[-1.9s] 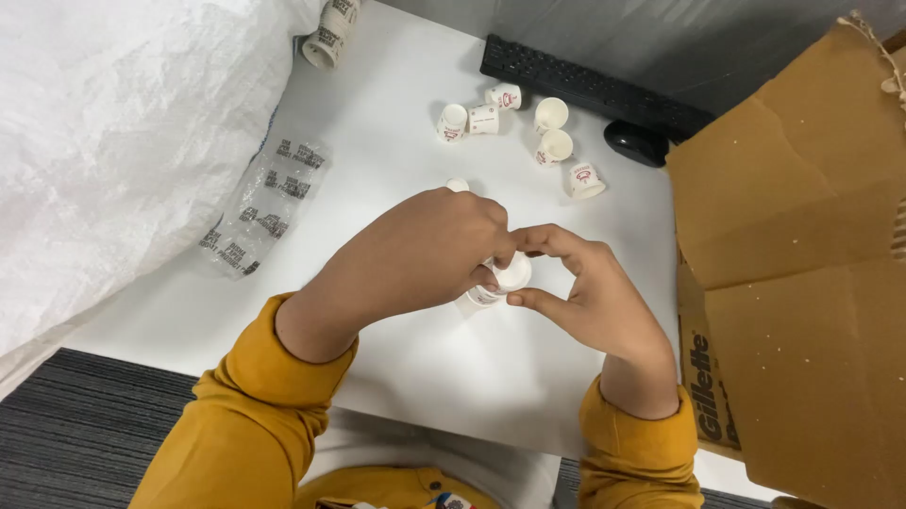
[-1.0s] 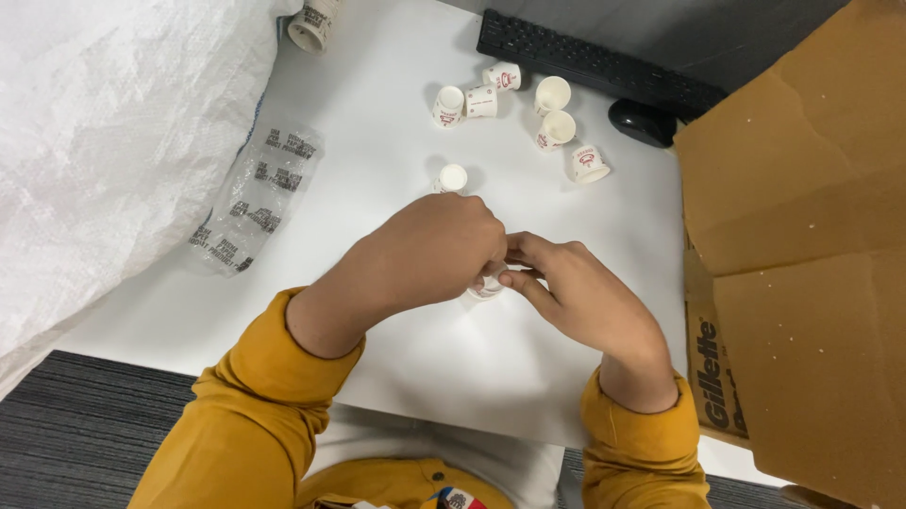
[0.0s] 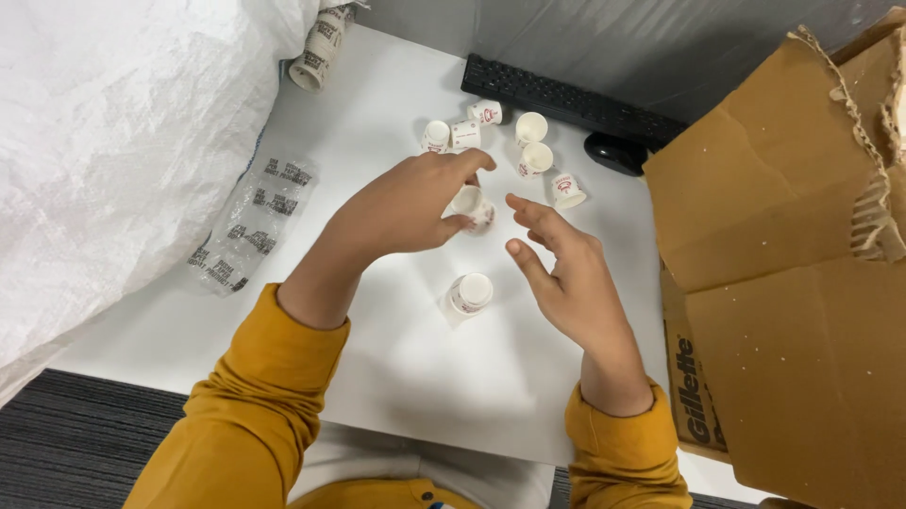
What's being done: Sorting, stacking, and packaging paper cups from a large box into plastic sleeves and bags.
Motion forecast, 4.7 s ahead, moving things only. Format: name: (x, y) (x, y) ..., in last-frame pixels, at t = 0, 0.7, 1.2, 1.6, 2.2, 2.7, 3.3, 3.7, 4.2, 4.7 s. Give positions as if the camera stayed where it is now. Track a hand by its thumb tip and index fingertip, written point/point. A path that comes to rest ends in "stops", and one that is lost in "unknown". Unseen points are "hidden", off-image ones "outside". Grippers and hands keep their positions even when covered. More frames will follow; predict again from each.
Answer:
stack of white paper cups: (464, 298) (464, 298) (464, 298) (464, 298) (464, 298) (464, 298) (498, 254) (516, 241) (494, 244) (489, 237)
white paper cup with red print: (471, 211) (491, 271) (494, 280) (490, 286) (482, 289) (479, 285) hidden hidden hidden hidden
clear printed plastic sleeve: (253, 222) (253, 222) (253, 222) (253, 222) (253, 222) (253, 222) (267, 197) (334, 193) (424, 151) (424, 175)
left hand: (472, 223)/(487, 169) (473, 288)/(479, 265) (476, 297)/(476, 281) (466, 273)/(464, 277) (479, 283)/(476, 263) (427, 209)/(431, 172) (297, 238)/(272, 191) (334, 193)/(332, 174) (417, 172)/(415, 165) (413, 184)/(415, 156)
right hand: (508, 240)/(508, 201) (487, 298)/(500, 241) (488, 308)/(497, 245) (490, 309)/(496, 258) (494, 286)/(493, 266) (473, 317)/(471, 230) (465, 277)/(471, 245) (471, 270)/(481, 247) (468, 293)/(457, 237) (477, 290)/(467, 231)

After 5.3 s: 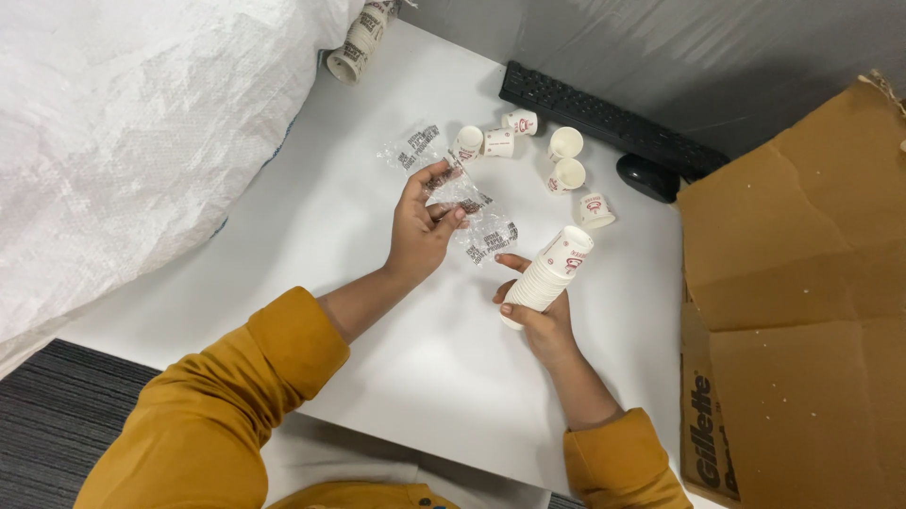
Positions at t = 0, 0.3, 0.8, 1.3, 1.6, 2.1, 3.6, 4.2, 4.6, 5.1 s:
stack of white paper cups: (546, 276) (545, 276) (542, 277) (541, 276) (547, 272) (542, 272) (511, 283) (504, 277) (505, 274) (488, 263)
clear printed plastic sleeve: (452, 194) (456, 196) (423, 225) (464, 213) (420, 212) (443, 187) (445, 194) (481, 193) (483, 199) (467, 186)
left hand: (460, 211)/(446, 166) (466, 224)/(454, 166) (409, 211)/(433, 205) (474, 266)/(465, 211) (430, 242)/(440, 228) (482, 276)/(474, 233) (489, 269)/(504, 260) (462, 234)/(456, 200) (505, 275)/(507, 239) (491, 256)/(498, 232)
right hand: (509, 312)/(510, 262) (509, 309)/(515, 259) (507, 306)/(513, 264) (506, 304)/(515, 263) (507, 298)/(519, 264) (509, 290)/(522, 273) (493, 300)/(556, 238) (493, 299)/(523, 262) (491, 297)/(541, 249) (488, 334)/(531, 255)

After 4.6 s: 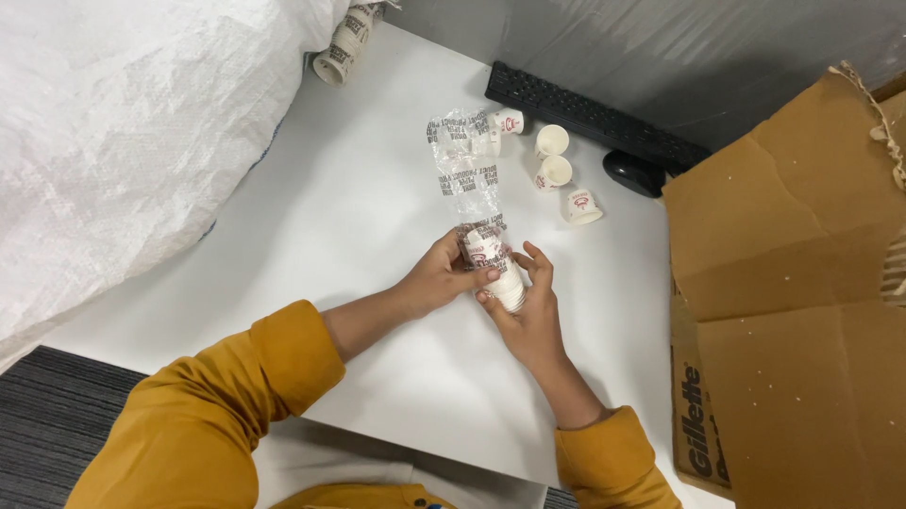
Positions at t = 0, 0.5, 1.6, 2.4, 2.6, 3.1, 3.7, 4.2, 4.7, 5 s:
stack of white paper cups: (494, 269) (477, 258) (472, 267) (500, 268) (483, 261) (458, 234) (473, 246) (468, 245) (509, 266) (504, 257)
clear printed plastic sleeve: (470, 195) (454, 182) (463, 245) (502, 275) (486, 267) (464, 243) (473, 243) (465, 242) (506, 265) (502, 257)
left hand: (494, 270)/(494, 235) (479, 252)/(486, 228) (472, 246)/(481, 231) (495, 284)/(504, 269) (500, 304)/(501, 274) (474, 256)/(480, 245) (491, 283)/(492, 262) (494, 288)/(497, 278) (459, 261)/(485, 251) (471, 253)/(473, 240)
right hand: (481, 293)/(528, 244) (478, 329)/(519, 249) (490, 296)/(502, 281) (512, 295)/(532, 290) (516, 291)/(531, 304) (529, 310)/(521, 304) (514, 290)/(536, 286) (496, 293)/(488, 278) (554, 289)/(546, 282) (552, 274)/(542, 267)

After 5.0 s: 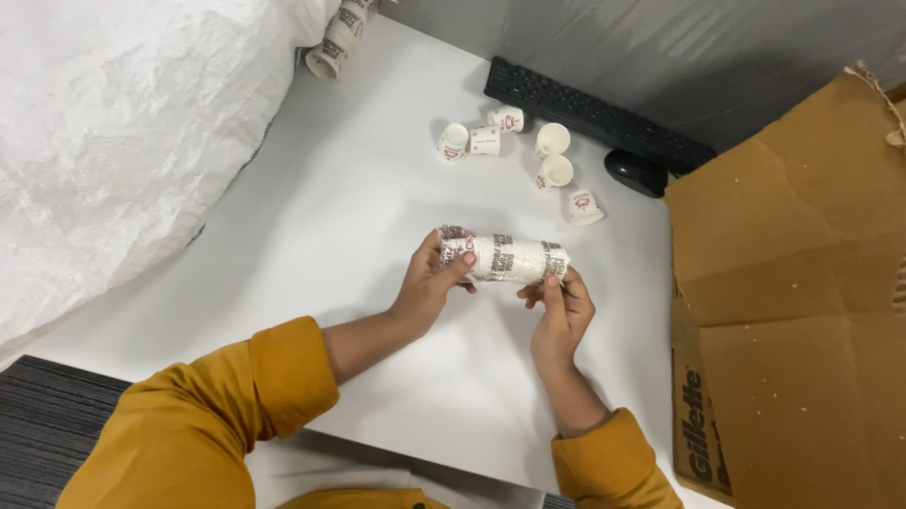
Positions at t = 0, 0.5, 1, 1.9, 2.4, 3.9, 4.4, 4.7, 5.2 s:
stack of white paper cups: (505, 259) (508, 290) (472, 281) (469, 265) (387, 140) (363, 43) stops
clear printed plastic sleeve: (503, 259) (505, 290) (469, 278) (469, 262) (387, 137) (365, 40) stops
white paper cup with red print: (583, 208) (583, 208) (583, 208) (583, 208) (583, 208) (583, 208) (560, 215) (509, 222) (494, 244)
left hand: (471, 254)/(474, 241) (469, 281)/(470, 271) (420, 248)/(448, 243) (447, 249)/(470, 246) (344, 139)/(361, 129) (430, 198)/(435, 122) (437, 189)/(428, 118) (489, 241)/(488, 208) (486, 243)/(496, 223)
right hand: (554, 276)/(545, 268) (554, 306)/(564, 259) (480, 314)/(510, 282) (473, 302)/(469, 285) (409, 191)/(399, 126) (529, 232)/(542, 220) (551, 225)/(566, 209) (506, 245)/(533, 227) (501, 262)/(512, 262)

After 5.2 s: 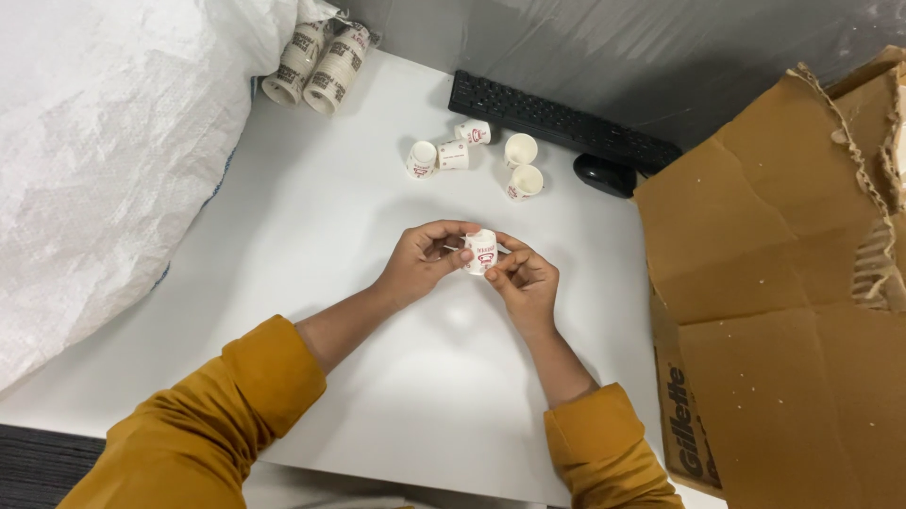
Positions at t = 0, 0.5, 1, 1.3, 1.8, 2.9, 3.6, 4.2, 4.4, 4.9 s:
white paper cup with red print: (480, 252) (465, 275) (459, 286) stops
white paper cup with red print: (420, 158) (420, 158) (420, 158) (433, 161) (453, 205) (470, 225) (476, 264) (497, 262) (501, 255) (490, 270)
left hand: (471, 252)/(479, 231) (462, 265)/(473, 260) (422, 207)/(417, 164) (437, 213)/(435, 166) (441, 224)/(445, 174) (456, 224)/(453, 215) (473, 259)/(462, 253) (471, 262)/(470, 261) (470, 263)/(476, 243) (461, 320)/(495, 258)
right hand: (488, 269)/(498, 268) (455, 295)/(475, 246) (470, 295)/(479, 236) (493, 263)/(492, 233) (499, 254)/(496, 233) (480, 266)/(485, 229) (504, 266)/(506, 241) (505, 267)/(506, 244) (512, 262)/(516, 237) (499, 280)/(508, 266)

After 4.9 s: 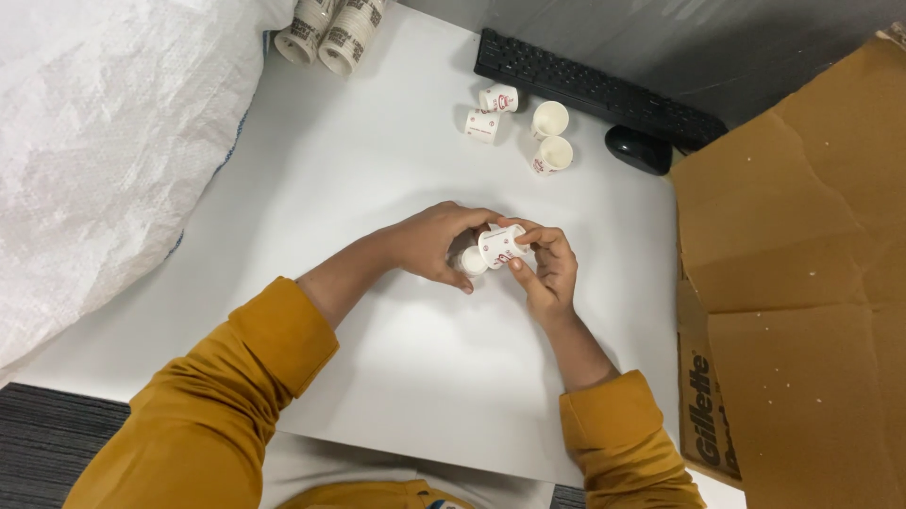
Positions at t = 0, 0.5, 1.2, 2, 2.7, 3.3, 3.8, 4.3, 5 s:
white paper cup with red print: (503, 246) (477, 255) (473, 258) (471, 269) (462, 268) stops
white paper cup with red print: (549, 120) (549, 120) (549, 120) (549, 120) (549, 120) (549, 120) (549, 120) (559, 115) (478, 171)
white paper cup with red print: (552, 154) (552, 154) (552, 154) (552, 154) (552, 154) (542, 151) (544, 156) (574, 198) (557, 202)
left hand: (469, 296)/(508, 233) (481, 247)/(485, 231) (479, 249)/(490, 234) (470, 272)/(491, 243) (462, 193)/(462, 140) (463, 161)/(455, 118) (509, 109)/(498, 95) (560, 147)/(558, 115) (470, 197)/(474, 183)
right hand: (511, 257)/(522, 242) (486, 266)/(489, 255) (473, 277)/(485, 261) (475, 274)/(483, 255) (504, 221)/(523, 178) (526, 206)/(539, 183) (513, 205)/(531, 174) (585, 191)/(589, 190) (573, 191)/(574, 189)

